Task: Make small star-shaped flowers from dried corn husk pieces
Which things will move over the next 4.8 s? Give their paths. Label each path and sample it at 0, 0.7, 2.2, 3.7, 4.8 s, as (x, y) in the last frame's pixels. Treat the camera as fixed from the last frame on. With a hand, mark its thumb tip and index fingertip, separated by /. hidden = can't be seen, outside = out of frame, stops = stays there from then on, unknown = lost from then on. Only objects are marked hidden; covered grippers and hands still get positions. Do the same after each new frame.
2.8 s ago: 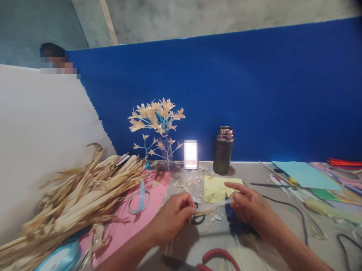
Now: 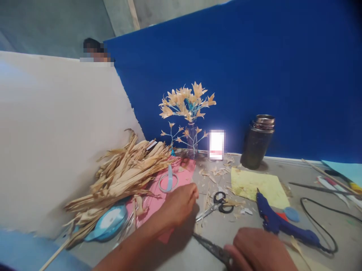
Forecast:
thin dried corn husk strip: hidden hidden (236, 222) (233, 240) (244, 215)
left hand: (196, 193)/(197, 201) (195, 194)/(200, 197) (241, 224)/(241, 230) (248, 228)/(248, 242) (251, 240)/(252, 253)
right hand: (227, 243)/(242, 260) (243, 214)/(258, 238) (242, 202)/(232, 203) (235, 213)/(249, 226) (237, 205)/(249, 222)

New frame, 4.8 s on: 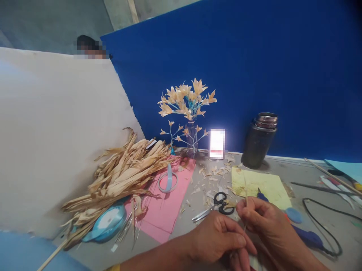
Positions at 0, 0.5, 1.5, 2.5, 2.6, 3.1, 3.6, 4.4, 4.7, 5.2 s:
thin dried corn husk strip: (246, 218) (236, 219) (246, 230) (232, 212) (232, 212) (233, 211) (234, 211) (231, 208) (229, 207) (226, 206)
left hand: (254, 246)/(254, 259) (226, 209)/(230, 189) (241, 229)/(244, 231) (231, 215)/(231, 218) (230, 213)/(232, 217) (232, 211)/(229, 217) (231, 211)/(230, 217) (230, 205)/(227, 211) (229, 202)/(224, 206) (213, 190)/(211, 192)
right hand: (239, 208)/(252, 226) (228, 231)/(244, 240) (234, 214)/(239, 226) (228, 217)/(234, 227) (228, 217)/(234, 225) (229, 213)/(235, 220) (229, 215)/(236, 221) (230, 204)/(235, 224) (231, 207)/(236, 228) (230, 208)/(231, 219)

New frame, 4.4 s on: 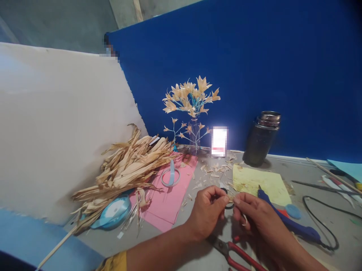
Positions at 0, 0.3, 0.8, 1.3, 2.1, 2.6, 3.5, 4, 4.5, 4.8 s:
left hand: (230, 197)/(227, 203) (229, 194)/(224, 198) (214, 183)/(212, 186) (233, 207)/(241, 211) (224, 193)/(230, 206) (227, 200)/(225, 205) (229, 202)/(226, 208) (229, 200)/(228, 206) (234, 202)/(228, 206) (231, 205)/(227, 208)
right hand: (231, 196)/(235, 215) (231, 199)/(235, 218) (230, 200)/(231, 211) (230, 203)/(231, 206) (232, 204)/(233, 203) (238, 205)/(232, 193) (237, 208)/(236, 213) (239, 206)/(233, 200) (232, 206)/(230, 212) (231, 207)/(230, 213)

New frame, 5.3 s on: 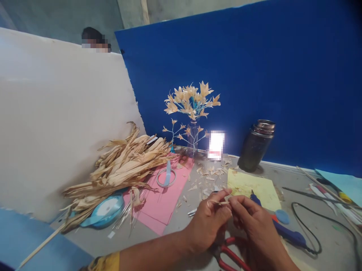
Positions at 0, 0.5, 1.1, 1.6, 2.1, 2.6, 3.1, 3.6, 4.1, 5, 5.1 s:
left hand: (232, 206)/(230, 193) (224, 196)/(218, 204) (224, 194)/(229, 195) (225, 197)/(217, 204) (225, 199)/(215, 207) (230, 206)/(217, 211) (232, 210)/(216, 211) (236, 208)/(224, 204) (233, 211)/(223, 208) (225, 198)/(229, 196) (226, 199)/(230, 197)
right hand: (229, 198)/(229, 210) (222, 203)/(226, 216) (222, 203)/(221, 215) (218, 205)/(220, 218) (220, 205)/(216, 219) (222, 212)/(221, 221) (221, 209)/(222, 216) (225, 204)/(226, 215) (225, 203)/(229, 214) (223, 202)/(222, 210) (223, 202)/(223, 211)

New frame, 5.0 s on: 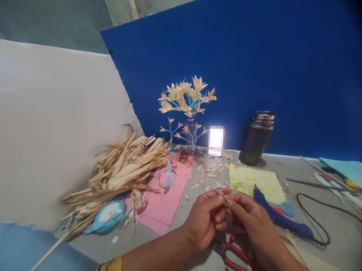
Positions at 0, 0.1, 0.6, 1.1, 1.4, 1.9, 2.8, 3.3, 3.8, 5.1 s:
thin dried corn husk strip: (223, 196) (222, 195) (223, 196) (224, 199) (224, 198) (222, 203) (223, 208) (225, 201) stops
left hand: (227, 196)/(231, 193) (228, 197)/(232, 195) (222, 194)/(224, 194) (223, 196)/(214, 203) (225, 194)/(230, 193) (226, 196)/(219, 202) (228, 200)/(218, 209) (225, 193)/(227, 204) (228, 197)/(232, 199) (221, 193)/(220, 200)
right hand: (224, 200)/(225, 209) (224, 200)/(225, 209) (225, 199)/(226, 207) (224, 202)/(227, 212) (225, 201)/(225, 212) (221, 206)/(226, 218) (220, 209)/(225, 227) (225, 207)/(223, 213) (224, 204)/(221, 214) (225, 204)/(227, 216)

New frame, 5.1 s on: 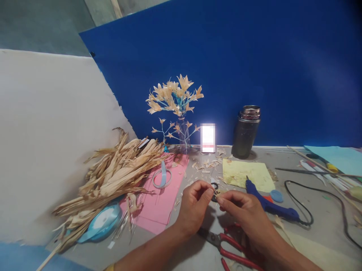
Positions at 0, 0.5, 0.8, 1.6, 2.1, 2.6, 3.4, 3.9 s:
thin dried corn husk strip: (217, 194) (214, 194) (218, 194) (213, 205) (214, 208) (222, 216) (219, 196) (224, 208)
left hand: (212, 187)/(212, 195) (208, 184)/(206, 206) (218, 191)/(223, 188) (218, 193)/(209, 202) (221, 196)/(211, 205) (224, 200)/(213, 207) (221, 194)/(216, 199) (225, 199)/(218, 200)
right hand: (216, 198)/(219, 209) (216, 199)/(218, 209) (215, 197)/(217, 210) (213, 203)/(215, 217) (212, 206)/(214, 216) (215, 208)/(218, 221) (220, 193)/(221, 202) (217, 205)/(222, 218)

